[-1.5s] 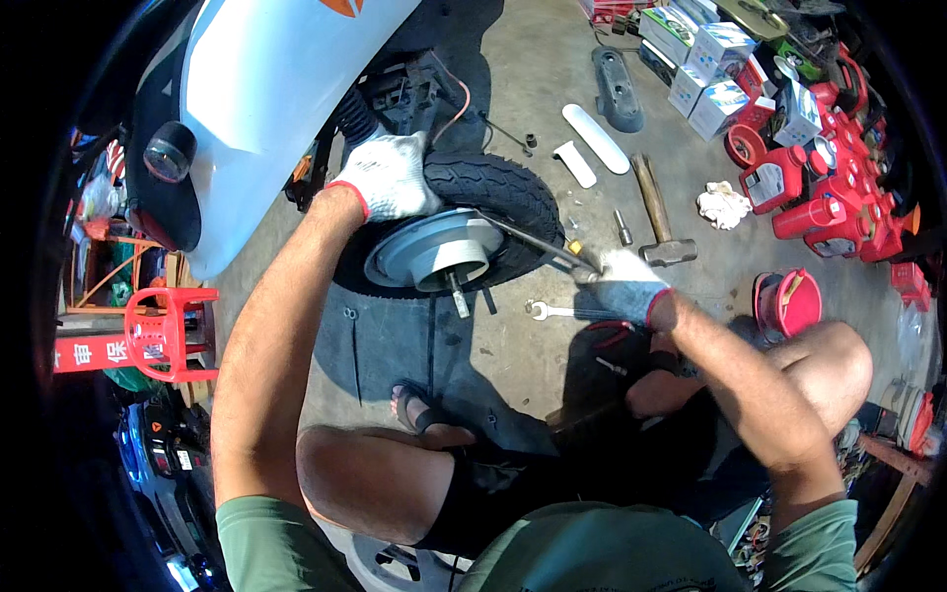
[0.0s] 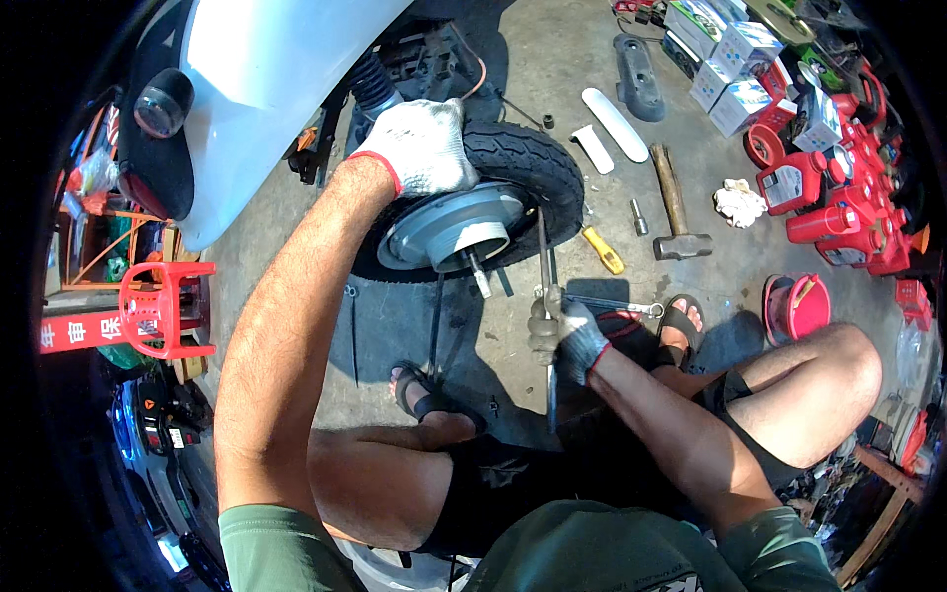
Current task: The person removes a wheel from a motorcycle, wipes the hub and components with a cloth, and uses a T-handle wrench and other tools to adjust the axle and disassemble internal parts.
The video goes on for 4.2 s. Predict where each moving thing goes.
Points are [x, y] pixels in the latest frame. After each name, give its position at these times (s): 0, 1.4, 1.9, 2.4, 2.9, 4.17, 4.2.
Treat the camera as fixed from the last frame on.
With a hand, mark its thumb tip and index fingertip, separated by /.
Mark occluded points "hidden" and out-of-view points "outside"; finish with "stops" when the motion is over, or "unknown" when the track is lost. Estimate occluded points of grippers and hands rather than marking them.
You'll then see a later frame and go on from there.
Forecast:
scooter wheel with black tire and silver hub: [459, 212] [450, 222] [459, 222] [427, 226] [434, 222] [444, 215] [444, 216]
long steel tire lever: [547, 311] [631, 242] [643, 213] [576, 196] [589, 195] [538, 295] [536, 299]
left hand: [458, 169]/[441, 127] [458, 185]/[441, 144] [420, 215]/[391, 156] [400, 206]/[368, 146] [415, 190]/[389, 144] [425, 171]/[400, 127] [424, 172]/[400, 128]
right hand: [545, 286]/[540, 312] [647, 259]/[658, 260] [672, 234]/[675, 227] [612, 210]/[608, 199] [626, 209]/[617, 197] [532, 296]/[525, 310] [530, 298]/[522, 313]

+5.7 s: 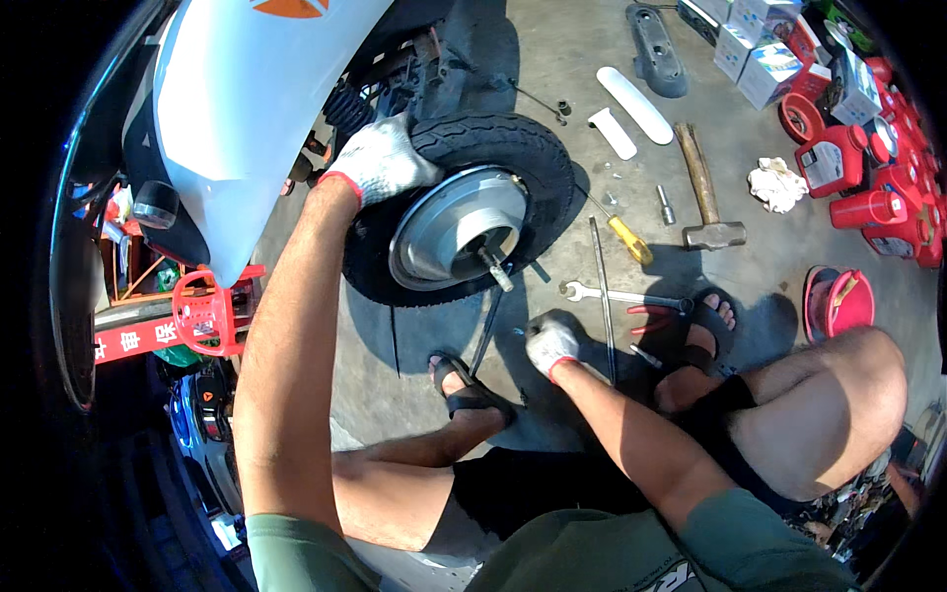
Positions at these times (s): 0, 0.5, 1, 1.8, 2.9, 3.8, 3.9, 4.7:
scooter wheel with black tire and silver hub: [459, 216] [456, 214] [466, 209] [487, 191] [480, 201] [459, 207] [459, 206] [457, 198]
long steel tire lever: [485, 334] [494, 344] [585, 305] [563, 269] [534, 261] [530, 329] [522, 328] [493, 323]
left hand: [435, 172]/[406, 132] [451, 162]/[425, 135] [465, 137]/[448, 118] [486, 125]/[475, 125] [469, 132]/[460, 120] [464, 134]/[447, 117] [463, 134]/[445, 118] [469, 132]/[437, 124]
right hand: [533, 330]/[541, 328] [504, 319]/[502, 325] [588, 322]/[587, 315] [604, 270]/[605, 259] [587, 265]/[586, 258] [537, 343]/[548, 342] [528, 346]/[540, 344] [483, 343]/[495, 341]

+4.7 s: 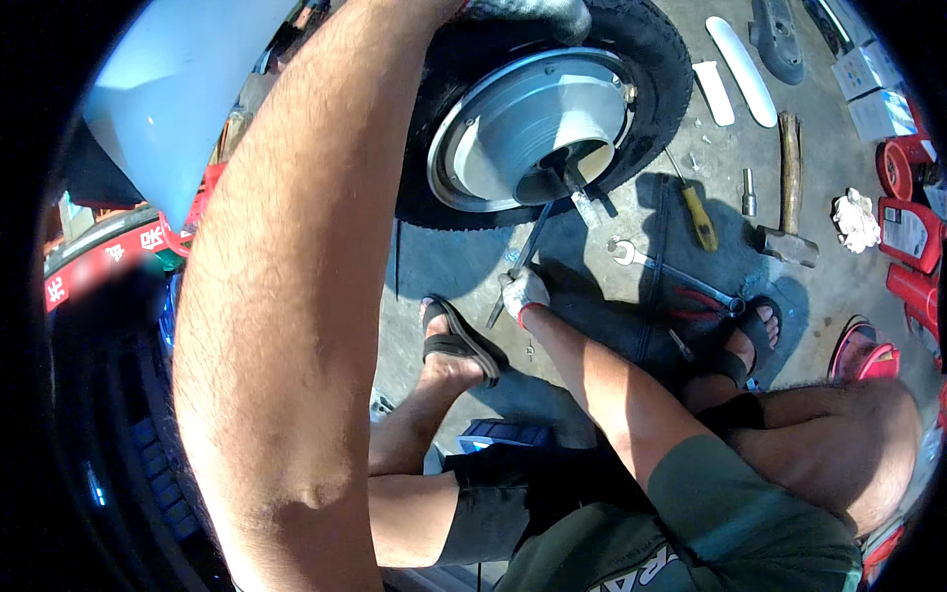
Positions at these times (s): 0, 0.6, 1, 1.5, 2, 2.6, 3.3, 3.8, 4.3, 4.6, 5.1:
scooter wheel with black tire and silver hub: [536, 118] [545, 114] [542, 122] [536, 122] [535, 122] [538, 121] [538, 122] [534, 126] [537, 132] [545, 132] [544, 140]
long steel tire lever: [657, 271] [657, 271] [655, 265] [645, 241] [556, 231] [510, 202] [597, 245] [704, 251] [757, 235] [776, 194] [809, 159]
long steel tire lever: [519, 263] [521, 288] stops
left hand: [584, 31]/[524, 8] [554, 31]/[527, 6] [563, 34]/[529, 3] [565, 34]/outside [564, 33]/[527, 1] [568, 35]/outside [567, 33]/outside [562, 33]/outside [564, 50]/outside [559, 54]/outside [534, 86]/[501, 4]
right hand: [499, 278]/[512, 276] [550, 261]/[554, 257] [651, 287]/[662, 278] [629, 251]/[624, 245] [564, 209]/[537, 229] [545, 160]/[519, 185] [609, 209]/[578, 226] [691, 235]/[680, 268] [741, 236]/[751, 270] [780, 207]/[782, 213] [842, 192]/[844, 172]

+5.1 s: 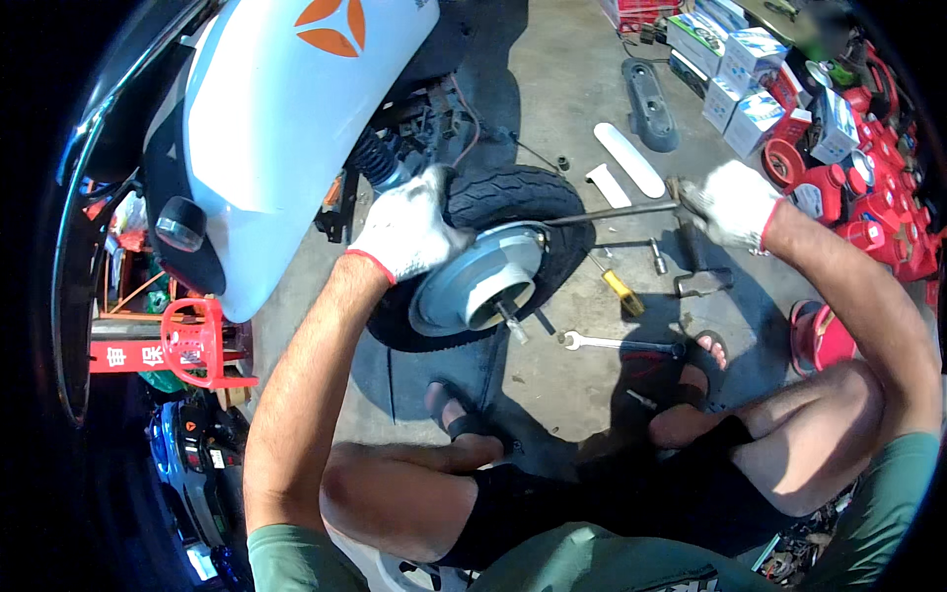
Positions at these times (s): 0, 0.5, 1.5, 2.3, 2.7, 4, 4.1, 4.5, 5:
scooter wheel with black tire and silver hub: [478, 263] [466, 283] [463, 290] [459, 285] [462, 285] [469, 283] [469, 283] [478, 283] [489, 278]
long steel tire lever: [658, 207] [646, 233] [630, 233] [569, 338] [504, 373] [491, 366] [480, 360] [474, 349] [470, 339]
left hand: [465, 231]/[439, 179] [421, 288]/[405, 239] [457, 258]/[440, 217] [459, 241]/[443, 204] [470, 234]/[456, 199] [476, 231]/[459, 194] [481, 231]/[464, 196] [490, 226]/[476, 202] [499, 216]/[490, 191]
right hand: [700, 214]/[699, 199] [687, 238]/[684, 219] [661, 237]/[667, 222] [564, 351]/[562, 360] [506, 368]/[496, 383] [498, 342]/[490, 357] [490, 336]/[480, 352] [479, 325]/[472, 344] [486, 315]/[478, 335]

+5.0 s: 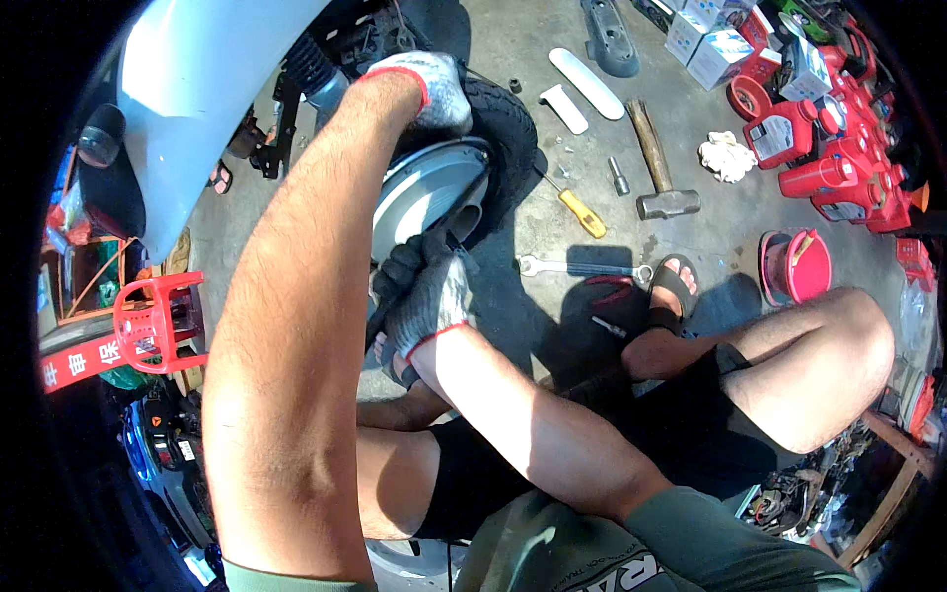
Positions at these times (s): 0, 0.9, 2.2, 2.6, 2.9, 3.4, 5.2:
scooter wheel with black tire and silver hub: [436, 189] [441, 183] [404, 189] [406, 186] [408, 190] [405, 195] [395, 203]
long steel tire lever: [417, 255] [414, 243] [493, 275] [545, 266] [576, 259] [604, 187] [561, 257]
left hand: [447, 119]/[437, 99] [451, 118]/[442, 94] [408, 126]/[396, 95] [411, 125]/[397, 100] [412, 128]/[398, 101] [398, 142]/[387, 112] [387, 157]/[385, 115]
right hand: [434, 228]/[425, 248] [408, 215]/[396, 222] [497, 291]/[494, 324] [555, 292]/[546, 314] [588, 271]/[587, 289] [637, 204]/[648, 208] [574, 274]/[579, 267]

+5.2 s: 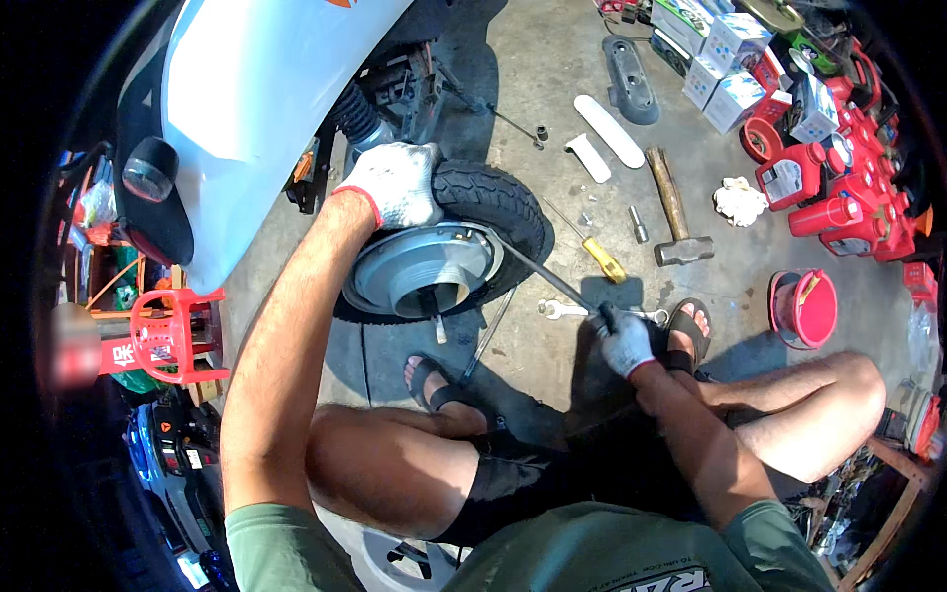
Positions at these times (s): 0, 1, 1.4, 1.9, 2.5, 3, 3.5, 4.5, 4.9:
long steel tire lever: [583, 302] [596, 260] [503, 236] [487, 265] [522, 296] [586, 327] [600, 256] [627, 255] [627, 255]
left hand: [428, 209]/[424, 165] [471, 183]/[473, 160] [484, 175]/[485, 147] [516, 160]/[522, 145] [502, 187]/[509, 155] [454, 197]/[444, 153] [430, 214]/[423, 148] [431, 209]/[422, 141] [432, 215]/[424, 153]
right hand: [595, 318]/[600, 311] [659, 263]/[647, 243] [559, 204]/[563, 200] [531, 236]/[525, 228] [570, 326]/[577, 314] [605, 343]/[606, 327] [633, 259]/[629, 250] [605, 297]/[600, 291] [496, 335]/[500, 332]

